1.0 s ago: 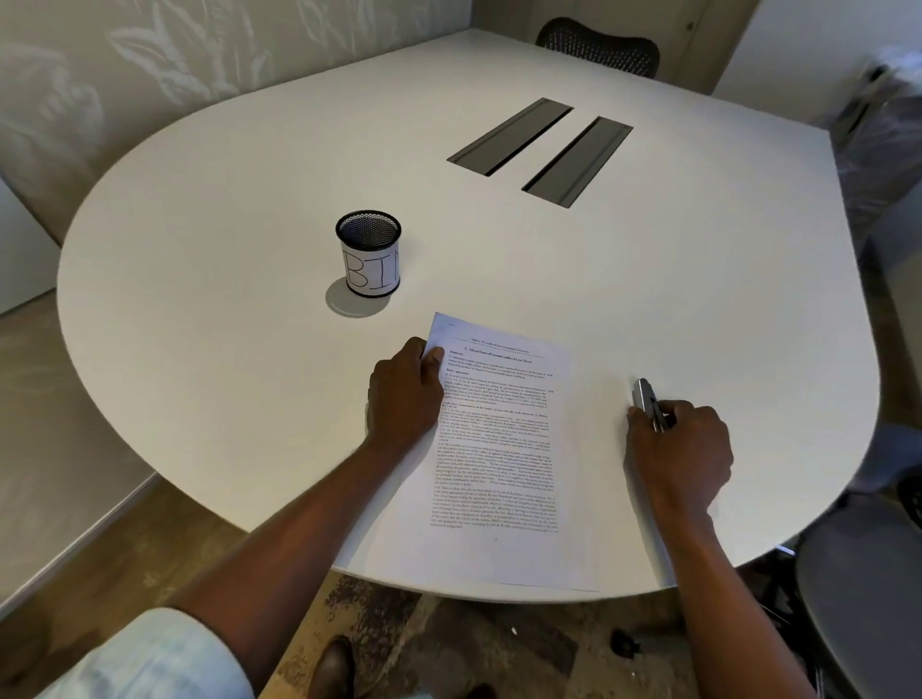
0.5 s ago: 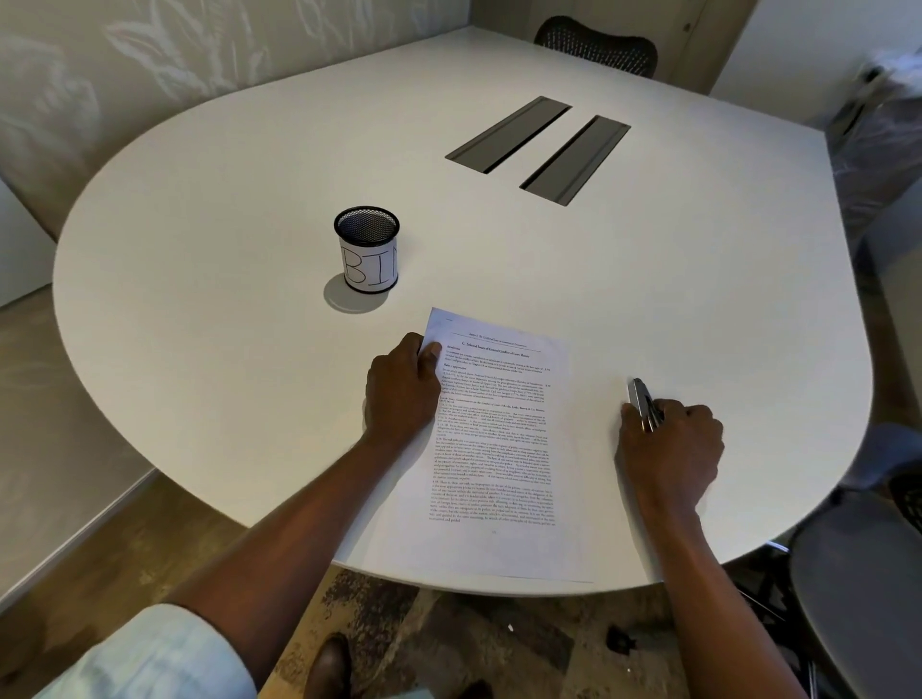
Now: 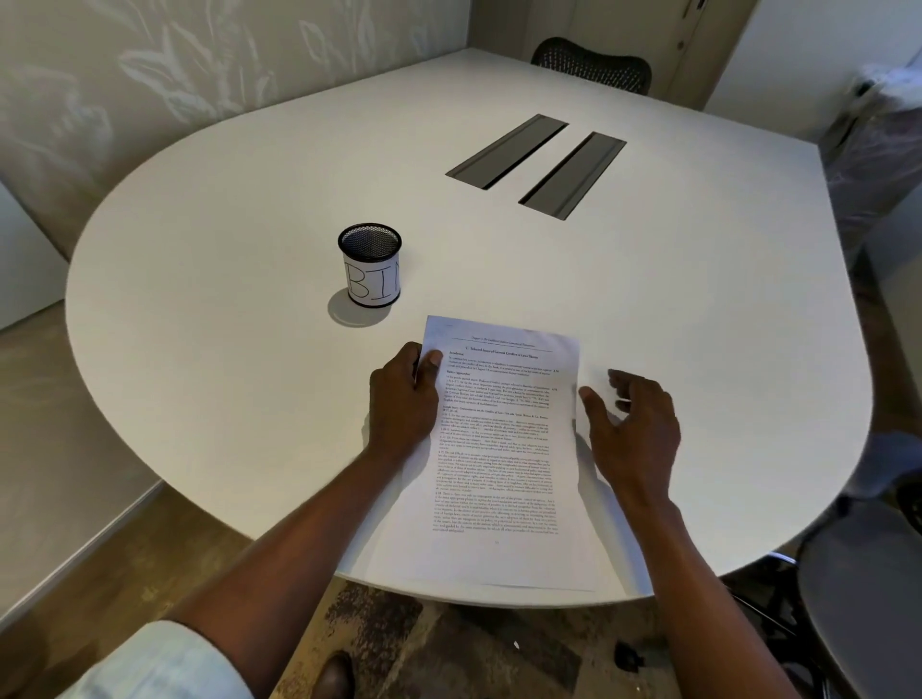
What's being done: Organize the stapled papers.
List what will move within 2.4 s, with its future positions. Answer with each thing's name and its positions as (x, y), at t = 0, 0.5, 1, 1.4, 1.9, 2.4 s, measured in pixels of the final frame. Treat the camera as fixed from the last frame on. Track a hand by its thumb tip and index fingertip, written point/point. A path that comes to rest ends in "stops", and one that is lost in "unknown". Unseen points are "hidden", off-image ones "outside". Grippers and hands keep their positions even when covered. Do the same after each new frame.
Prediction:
printed white papers: (496, 445) (497, 429) (502, 398) (495, 414) stops
left hand: (432, 356)/(414, 384) (432, 334)/(418, 364) (442, 306)/(427, 333) (449, 331)/(432, 340) (451, 337)/(439, 327) (449, 342)/(433, 322)
right hand: (585, 393)/(610, 378) (573, 371)/(590, 352) (579, 351)/(593, 329) (567, 370)/(577, 345) (572, 375)/(572, 350) (572, 380)/(570, 361)

